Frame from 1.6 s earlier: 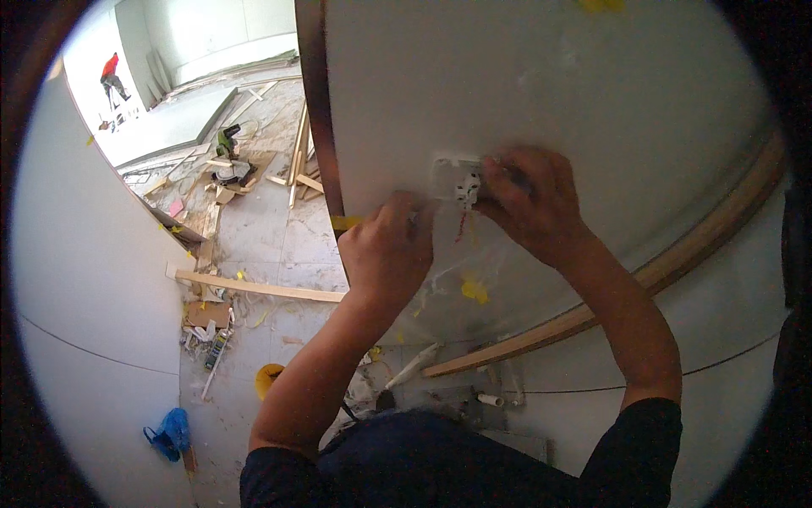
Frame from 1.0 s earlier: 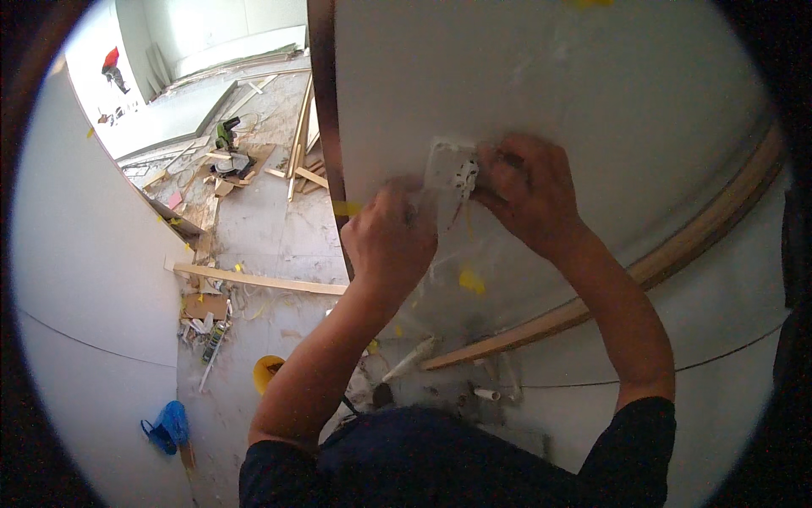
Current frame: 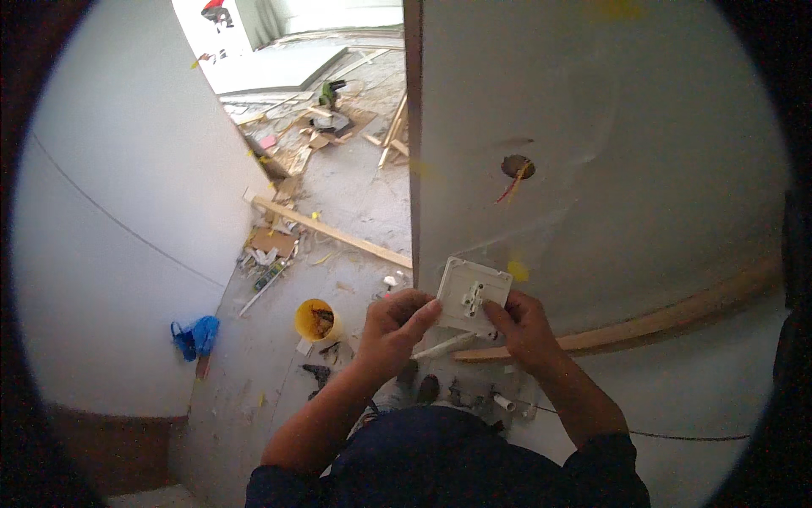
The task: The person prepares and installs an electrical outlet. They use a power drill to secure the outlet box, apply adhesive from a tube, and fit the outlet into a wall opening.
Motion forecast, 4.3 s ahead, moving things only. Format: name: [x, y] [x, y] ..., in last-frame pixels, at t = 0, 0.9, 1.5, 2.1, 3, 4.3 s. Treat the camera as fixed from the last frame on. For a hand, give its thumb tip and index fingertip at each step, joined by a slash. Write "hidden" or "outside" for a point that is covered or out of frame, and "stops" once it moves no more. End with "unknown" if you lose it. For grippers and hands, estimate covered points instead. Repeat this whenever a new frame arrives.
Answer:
white electrical outlet body: [473, 297] [321, 336] [324, 371] [351, 386] [364, 378] [370, 385]
left hand: [435, 304]/[438, 310] [308, 346]/[318, 345] [316, 377]/[320, 378] [342, 393]/[344, 397] [327, 396]/[310, 391] [327, 401]/[312, 393]
right hand: [485, 305]/[476, 302] [340, 337]/[343, 338] [339, 354]/[337, 364] [358, 374]/[360, 378] [371, 374]/[368, 373] [375, 386]/[369, 382]

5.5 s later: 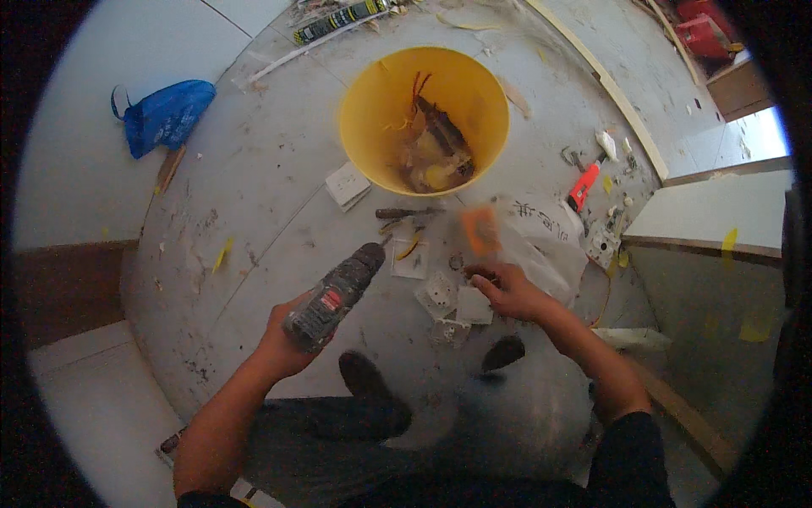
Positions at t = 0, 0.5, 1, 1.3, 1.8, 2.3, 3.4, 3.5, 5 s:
black and red cordless drill: [332, 298] [326, 274] [348, 303] [357, 316] [359, 311] [361, 306] [333, 312] [325, 309] [431, 349]
translucent plastic bag with black lettering: [523, 244] [533, 254] [530, 255] [531, 268] [533, 263] [523, 264] [512, 262] stops
thin screwdriver bit: [386, 239] [362, 221] [388, 231] [383, 233] [374, 233] [373, 232] [395, 216] [388, 208] [453, 286]
small round metal cutter bit: hidden hidden hidden hidden hidden hidden [488, 303] [465, 300] hidden
left hand: [334, 330]/[330, 310] [311, 311]/[308, 306] [328, 321]/[322, 311] [330, 327]/[323, 318] [326, 329]/[322, 300] [327, 324]/[322, 301] [343, 318]/[333, 301] [342, 318]/[333, 302] [450, 372]/[433, 352]
right hand: [475, 280]/[468, 272] [563, 264]/[571, 272] [539, 297]/[552, 282] [497, 320]/[495, 311] [527, 263]/[519, 242] [489, 296]/[486, 284] [502, 316]/[503, 296] [479, 314]/[478, 297] [433, 298]/[435, 303]

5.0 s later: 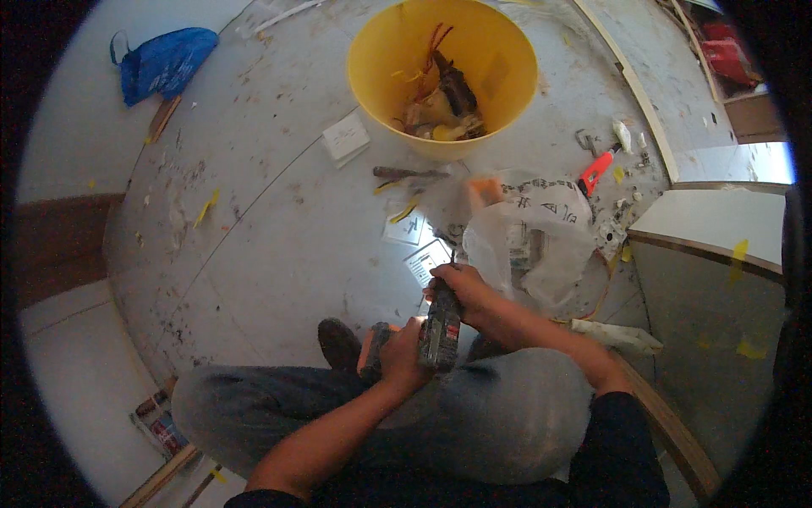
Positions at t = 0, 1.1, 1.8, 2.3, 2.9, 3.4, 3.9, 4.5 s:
black and red cordless drill: [439, 330] [392, 305] [410, 302] [439, 290] [432, 298] [390, 285] [408, 293] [347, 284]
thin screwdriver bit: [453, 258] [433, 232] stops
small round metal cutter bit: hidden [456, 229] [457, 238] hidden hidden [477, 141] [464, 139] [450, 138]
left hand: [442, 350]/[425, 327] [407, 331]/[395, 316] [423, 331]/[415, 320] [448, 317]/[432, 299] [458, 305]/[437, 283] [426, 299]/[420, 275] [446, 304]/[436, 266] [380, 319]/[357, 268]
right hand: [432, 269]/[432, 274] [437, 231]/[443, 223] [472, 235]/[461, 239] [486, 169]/[469, 187] [490, 146]/[480, 174] [431, 132]/[444, 162] [463, 118]/[457, 151] [460, 325]/[467, 324]

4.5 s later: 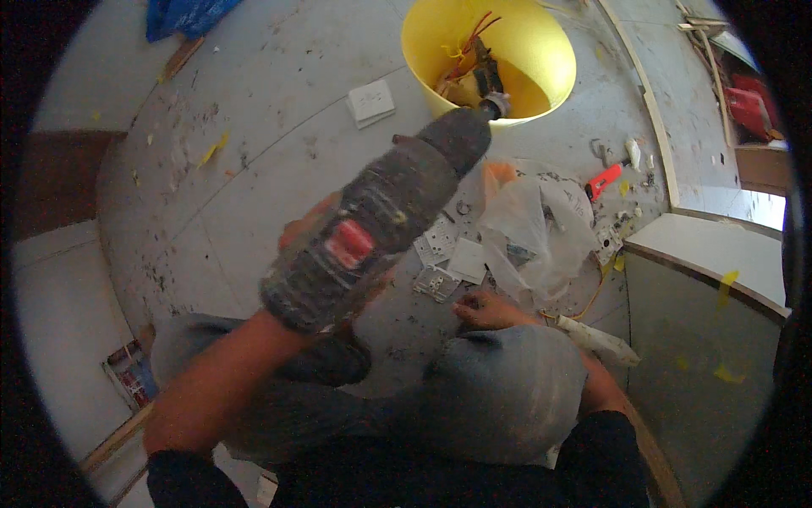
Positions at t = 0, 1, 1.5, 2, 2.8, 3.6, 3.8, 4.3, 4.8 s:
white electrical outlet body: [436, 283] [515, 174] [461, 135] [476, 170] [443, 226] [446, 224] [446, 223] [453, 222] [455, 223]
black and red cordless drill: [368, 226] [430, 54] [389, 61] [315, 196] [365, 256] [370, 260] stops
small round metal cutter bit: [495, 105] [506, 3] outside [433, 97] [421, 216] [425, 212] [429, 213] stops
left hand: [395, 267]/[381, 211] [553, 114]/[552, 99] [477, 125]/[473, 111] [342, 245]/[336, 238] [369, 281]/[362, 262] [372, 286]/[367, 263] [375, 287]/[369, 263] [374, 292]/[369, 271] [375, 294]/[372, 270]
right hand: [454, 300]/[460, 302] [534, 181]/[537, 174] [472, 141]/[471, 115] [485, 196]/[477, 165] [445, 240]/[445, 219] [448, 243]/[452, 219] [449, 243]/[453, 213] [452, 243]/[452, 215] [456, 243]/[456, 213]

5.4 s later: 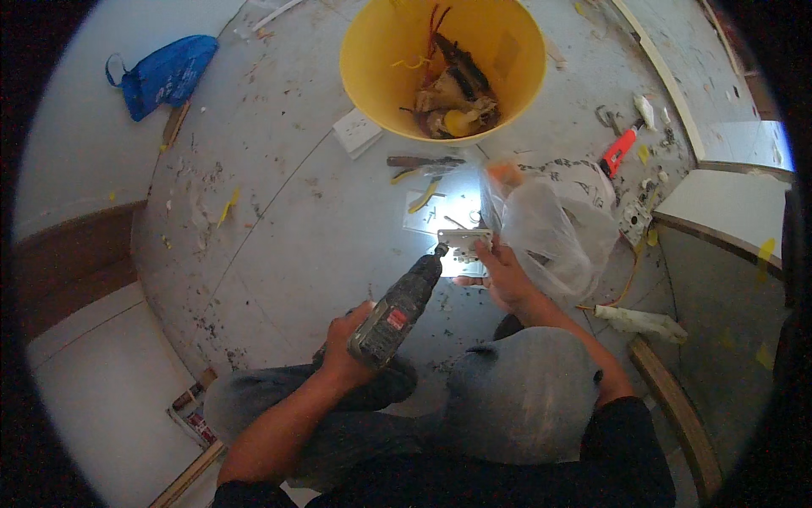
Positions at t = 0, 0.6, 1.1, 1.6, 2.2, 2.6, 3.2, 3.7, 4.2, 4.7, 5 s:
white electrical outlet body: [464, 251] [467, 250] [467, 247] [467, 246] [472, 240] [436, 246] [406, 272] [407, 271] [412, 271] stops
black and red cordless drill: [393, 314] [403, 318] [405, 314] [404, 311] [402, 307] [371, 317] [367, 313] [369, 313] [370, 304] [369, 301] [366, 298]
small round metal cutter bit: [441, 249] [450, 250] [451, 246] [451, 246] [450, 240] [412, 253] [394, 268] [393, 265] [399, 262] stops
left hand: [395, 336]/[387, 317] [408, 334]/[389, 320] [409, 330]/[390, 317] [404, 333]/[391, 314] [402, 331]/[394, 310] [378, 337]/[368, 317] [372, 336]/[362, 319] [372, 332]/[361, 318] [376, 326]/[367, 310] [375, 321]/[369, 312] [372, 318]/[369, 308]
right hand: [477, 241]/[464, 236] [478, 246]/[468, 233] [480, 243]/[473, 229] [480, 242]/[473, 231] [486, 239]/[477, 224] [453, 265]/[444, 247] [429, 286]/[415, 276] [425, 279]/[414, 257] [416, 268]/[420, 256] [417, 269]/[423, 259] [421, 271]/[430, 263]

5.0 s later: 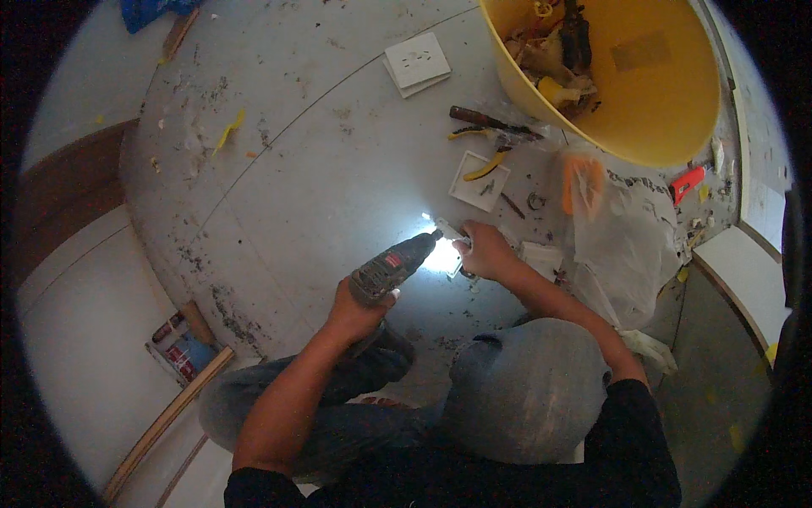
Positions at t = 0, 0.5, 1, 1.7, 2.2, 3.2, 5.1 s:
white electrical outlet body: [449, 246] [448, 247] [449, 245] [448, 253] [462, 254] [470, 254] [470, 244]
black and red cordless drill: [390, 268] [388, 262] [387, 257] [391, 273] [401, 289] [405, 292] [399, 288]
small round metal cutter bit: [438, 234] [438, 232] [438, 233] [437, 238] [453, 240] [461, 242] [459, 235]
left hand: [395, 294]/[391, 279] [392, 284]/[390, 265] [390, 285]/[387, 265] [390, 300]/[385, 282] [397, 318]/[392, 293] stops
right hand: [455, 244]/[464, 236] [456, 243]/[464, 239] [457, 243]/[464, 238] [454, 251]/[461, 245] [470, 256]/[474, 252] [480, 258]/[482, 254] [478, 253]/[482, 246]

